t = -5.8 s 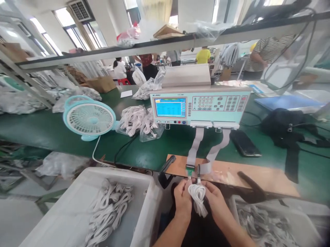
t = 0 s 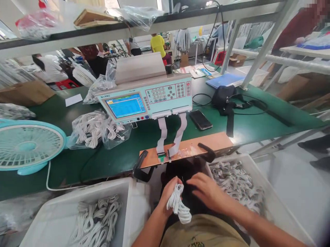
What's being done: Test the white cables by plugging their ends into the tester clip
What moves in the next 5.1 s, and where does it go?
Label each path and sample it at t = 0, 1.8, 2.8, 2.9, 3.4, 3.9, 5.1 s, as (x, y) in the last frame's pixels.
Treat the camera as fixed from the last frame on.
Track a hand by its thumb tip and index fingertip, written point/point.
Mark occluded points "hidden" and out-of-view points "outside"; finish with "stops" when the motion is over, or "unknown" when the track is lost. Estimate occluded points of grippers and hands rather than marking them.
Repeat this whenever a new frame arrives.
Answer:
coiled white cable: (175, 196) (172, 182) (167, 177) stops
coiled white cable: (183, 213) hidden (176, 198) (177, 199) (167, 188) (166, 187) (172, 198)
right hand: (198, 189)/(190, 183) (171, 166)/(174, 171) (168, 164)/(169, 169) (167, 164)/(168, 168) (167, 164)/(169, 170) stops

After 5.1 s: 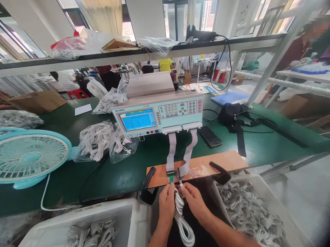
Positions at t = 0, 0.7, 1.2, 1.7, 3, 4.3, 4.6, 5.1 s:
coiled white cable: (178, 202) (178, 203) (177, 201) (176, 201) (228, 221) hidden hidden hidden
coiled white cable: (185, 231) (183, 232) (179, 225) (175, 220) outside (188, 224) (184, 221) (184, 205)
right hand: (180, 187)/(182, 195) (179, 185)/(180, 192) (179, 185)/(178, 192) (179, 186)/(181, 192) (219, 201)/(222, 209) (192, 226)/(193, 230) (188, 225)/(189, 228) (183, 191)/(184, 197)

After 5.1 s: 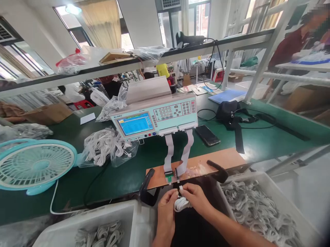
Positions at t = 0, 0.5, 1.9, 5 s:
coiled white cable: (181, 203) (179, 199) (180, 194) hidden
left hand: (178, 192)/(178, 191) (176, 189)/(177, 190) (168, 186)/(175, 187) unknown
right hand: (180, 189)/(182, 195) (178, 186)/(179, 192) (176, 187)/(177, 184) (178, 197)/(184, 202)

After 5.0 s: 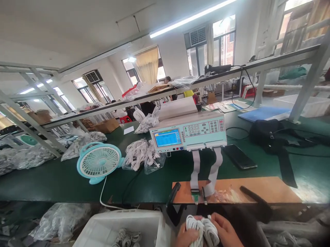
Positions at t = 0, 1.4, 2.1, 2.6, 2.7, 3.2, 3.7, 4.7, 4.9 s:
coiled white cable: (209, 231) (220, 237) (209, 235) (212, 233) (209, 229) (206, 227) (202, 222) (200, 219) (201, 218)
coiled white cable: hidden outside (200, 227) (178, 231) (181, 235) outside (196, 246) (196, 242) (196, 239)
right hand: (206, 218)/(212, 228) (225, 231)/(224, 238) (210, 218)/(209, 223) (208, 213)/(210, 223) (207, 212)/(209, 221) (206, 206)/(208, 214) (203, 201)/(207, 212) (203, 202)/(203, 212) (203, 202)/(202, 211)

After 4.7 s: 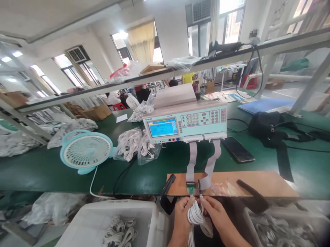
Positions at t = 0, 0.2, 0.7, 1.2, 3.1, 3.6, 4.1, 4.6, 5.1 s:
coiled white cable: (196, 214) (196, 213) (196, 213) (281, 237) hidden hidden hidden hidden hidden
coiled white cable: (191, 238) (191, 235) (193, 232) hidden (218, 239) (204, 244) (206, 220) (205, 218) (204, 216)
right hand: (200, 198)/(199, 206) (200, 198)/(198, 206) (200, 201)/(201, 208) (277, 234)/(277, 237) outside outside/(208, 246) (207, 206)/(208, 213) (203, 200)/(204, 209) (201, 198)/(203, 207)

